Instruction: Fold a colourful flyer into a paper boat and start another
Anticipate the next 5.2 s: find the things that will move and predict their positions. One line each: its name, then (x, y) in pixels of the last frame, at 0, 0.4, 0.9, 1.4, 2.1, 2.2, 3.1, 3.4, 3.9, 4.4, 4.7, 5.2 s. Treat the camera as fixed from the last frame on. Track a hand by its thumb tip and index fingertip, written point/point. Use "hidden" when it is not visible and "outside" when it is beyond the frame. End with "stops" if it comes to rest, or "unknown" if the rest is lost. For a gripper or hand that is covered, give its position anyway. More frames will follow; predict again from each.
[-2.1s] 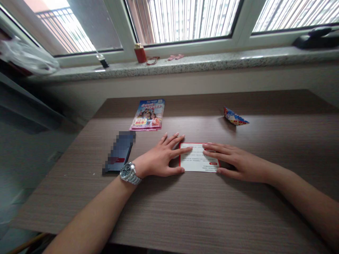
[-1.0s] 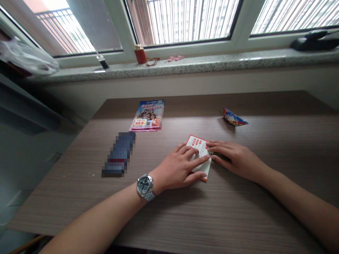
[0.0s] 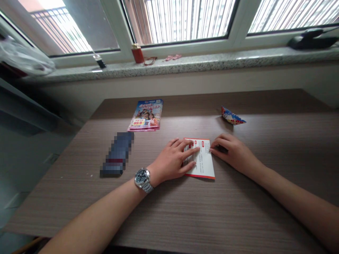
left hand: (196, 164)/(201, 150) (196, 163)/(201, 150) (196, 164)/(201, 150) (195, 164)/(201, 150) (195, 164)/(200, 151) (195, 164)/(200, 150) (193, 161)/(198, 147) (194, 161)/(198, 147) (193, 160)/(197, 146) (194, 175)/(194, 163) stops
right hand: (212, 150)/(212, 150) (214, 160)/(216, 161) (217, 177)/(219, 179) (214, 158)/(216, 160) (210, 137)/(213, 140) (209, 137)/(213, 139) (213, 171)/(216, 171) (214, 169)/(215, 167) (209, 167)/(200, 156) (209, 166)/(200, 155) (209, 167)/(200, 155) (211, 173)/(201, 160)

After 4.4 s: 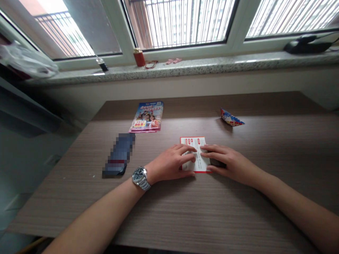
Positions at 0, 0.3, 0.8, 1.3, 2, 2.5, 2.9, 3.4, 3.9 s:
left hand: (195, 175)/(195, 164) (195, 173)/(196, 166) (195, 173)/(197, 165) (195, 170)/(195, 165) (194, 164)/(196, 164) (192, 153)/(198, 144) (191, 153)/(191, 146) (192, 153)/(192, 146) (193, 156)/(189, 149)
right hand: (209, 167)/(200, 156) (209, 167)/(200, 156) (211, 174)/(201, 161) (211, 172)/(203, 160) (214, 161)/(209, 159) (209, 153)/(208, 153) (208, 152)/(205, 148) stops

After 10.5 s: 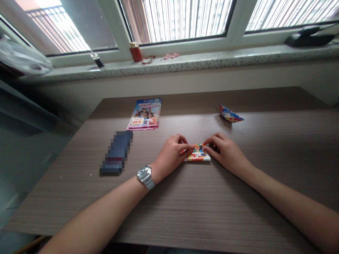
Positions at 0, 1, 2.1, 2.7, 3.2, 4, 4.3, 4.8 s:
left hand: (193, 151)/(195, 148) (194, 157)/(202, 152) (193, 157)/(202, 151) (192, 157)/(201, 152) (192, 156)/(201, 152) (193, 157)/(200, 151) (193, 155)/(201, 150) (200, 157)/(202, 144)
right hand: (205, 147)/(205, 147) (205, 148)/(206, 147) (210, 170)/(198, 165) (215, 170)/(202, 164) (220, 172)/(206, 166) (207, 161)/(200, 149) (207, 159)/(200, 147) (206, 158)/(199, 146)

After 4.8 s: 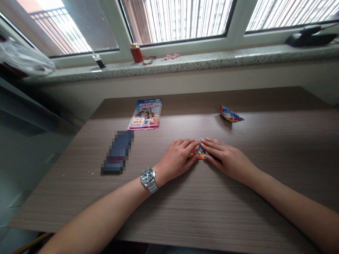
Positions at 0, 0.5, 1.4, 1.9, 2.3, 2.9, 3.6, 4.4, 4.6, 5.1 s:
left hand: (200, 157)/(202, 144) (196, 156)/(204, 142) (182, 157)/(195, 151) (195, 163)/(202, 152) (194, 157)/(200, 145) (197, 161)/(202, 150) stops
right hand: (206, 157)/(199, 146) (204, 157)/(199, 146) (205, 157)/(198, 146) (211, 152)/(205, 150) (211, 155)/(202, 152) (210, 144)/(209, 145) (208, 145)/(210, 145) (209, 159)/(210, 158) (209, 167)/(209, 166) (210, 168)/(210, 167)

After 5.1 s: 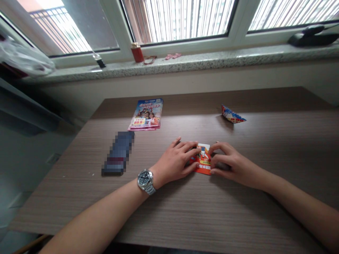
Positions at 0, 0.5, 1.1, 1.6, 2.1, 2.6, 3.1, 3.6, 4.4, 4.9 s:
red and white printed flyer: (201, 158) (201, 158) (201, 158) (201, 158) (201, 158) (201, 158) (196, 149) stops
left hand: (199, 164)/(203, 151) (199, 164)/(204, 151) (199, 164)/(204, 151) (198, 164)/(204, 151) (199, 164)/(204, 151) (197, 163)/(205, 151) (195, 158)/(201, 152) (199, 171)/(208, 161) stops
right hand: (212, 170)/(212, 169) (213, 145)/(212, 146) (212, 147)/(212, 147) (212, 157)/(212, 155) (211, 163)/(212, 160) (211, 166)/(208, 157) (210, 164)/(199, 153) (213, 154)/(211, 155) (209, 147)/(208, 149) (206, 139)/(207, 142)

